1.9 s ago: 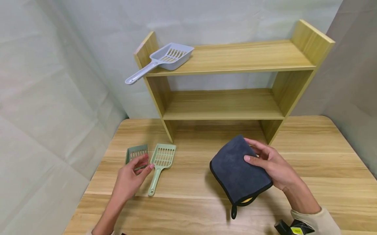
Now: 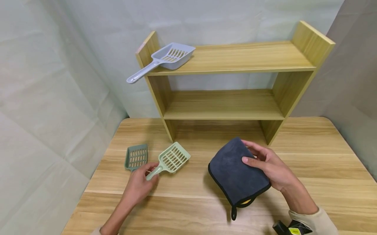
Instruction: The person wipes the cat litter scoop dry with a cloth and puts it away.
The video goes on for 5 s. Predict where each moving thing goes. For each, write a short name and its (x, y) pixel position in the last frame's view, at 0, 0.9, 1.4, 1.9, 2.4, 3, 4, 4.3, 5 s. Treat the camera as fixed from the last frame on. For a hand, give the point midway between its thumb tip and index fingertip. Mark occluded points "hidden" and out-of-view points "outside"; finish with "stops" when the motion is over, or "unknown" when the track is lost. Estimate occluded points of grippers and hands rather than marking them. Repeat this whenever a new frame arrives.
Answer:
light green litter scoop: (170, 161) (194, 156) (208, 160) (209, 160) (211, 163) (210, 161) stops
dark gray and yellow cloth: (238, 172) (237, 178) (236, 178) (234, 174) (231, 177) (230, 174) (235, 173) (232, 176) (232, 174)
left hand: (151, 171) (177, 162) (192, 164) (196, 164) (204, 166) (200, 165) (198, 164) (202, 165) (199, 163)
right hand: (234, 151) (228, 154) (226, 155) (225, 153) (218, 156) (221, 155) (224, 154) (218, 157) (222, 155)

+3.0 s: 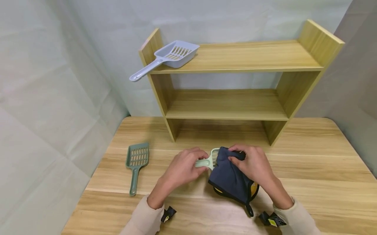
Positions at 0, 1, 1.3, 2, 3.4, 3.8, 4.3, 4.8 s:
right hand: (223, 155) (227, 154) (221, 158) (224, 156) (224, 157) (227, 156) (217, 161) (224, 158)

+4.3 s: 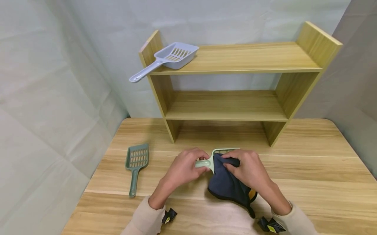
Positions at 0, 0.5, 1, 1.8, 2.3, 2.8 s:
light green litter scoop: (213, 162) (214, 159) (208, 153) (206, 151) (209, 152) (211, 152)
dark gray and yellow cloth: (230, 180) (234, 177) (242, 169) (245, 163) (241, 164) (242, 164)
left hand: (203, 166) (198, 163) (191, 158) (186, 156) (190, 156) (191, 155)
right hand: (217, 161) (224, 159) (234, 151) (238, 141) stops

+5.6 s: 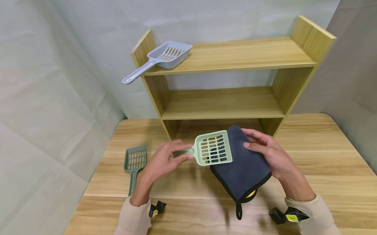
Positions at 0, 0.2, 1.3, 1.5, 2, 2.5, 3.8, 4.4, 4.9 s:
light green litter scoop: (207, 149) (206, 149) (211, 149) (207, 148) (203, 144) (207, 143) (205, 158) (210, 169) (218, 179)
dark gray and yellow cloth: (240, 164) (242, 165) (228, 173) (229, 170) (233, 165) (222, 172) (241, 159) (241, 166) (239, 166)
left hand: (188, 153) (186, 153) (191, 154) (187, 152) (183, 149) (188, 150) (184, 161) (190, 169) (197, 175)
right hand: (234, 139) (235, 139) (222, 146) (224, 145) (231, 143) (222, 148) (233, 140) (226, 146) (222, 154)

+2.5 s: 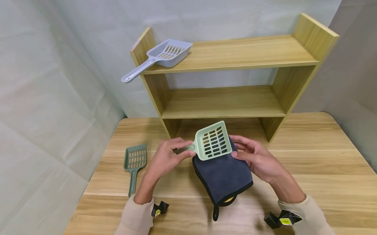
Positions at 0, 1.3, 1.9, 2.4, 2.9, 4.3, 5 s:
light green litter scoop: (207, 142) (205, 157) (211, 169) (218, 178) (209, 172) (202, 157) (200, 146)
dark gray and yellow cloth: (223, 171) (241, 159) (242, 165) (240, 166) (244, 171) (239, 170) (231, 172)
left hand: (188, 149) (184, 160) (190, 168) (197, 174) (189, 170) (182, 159) (180, 150)
right hand: (222, 147) (233, 140) (227, 146) (223, 154) (227, 152) (231, 148) (229, 151)

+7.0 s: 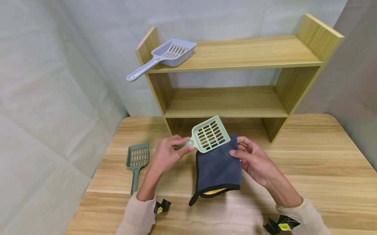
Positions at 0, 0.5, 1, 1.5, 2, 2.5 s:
light green litter scoop: (206, 136) (204, 135) (203, 135) (207, 134) (205, 131) (196, 122)
dark gray and yellow cloth: (219, 166) (219, 166) (221, 161) (213, 170) (224, 181) (235, 179)
left hand: (186, 144) (185, 143) (183, 142) (189, 143) (185, 142) (173, 136)
right hand: (226, 150) (223, 148) (226, 145) (219, 153) (217, 156) (228, 156)

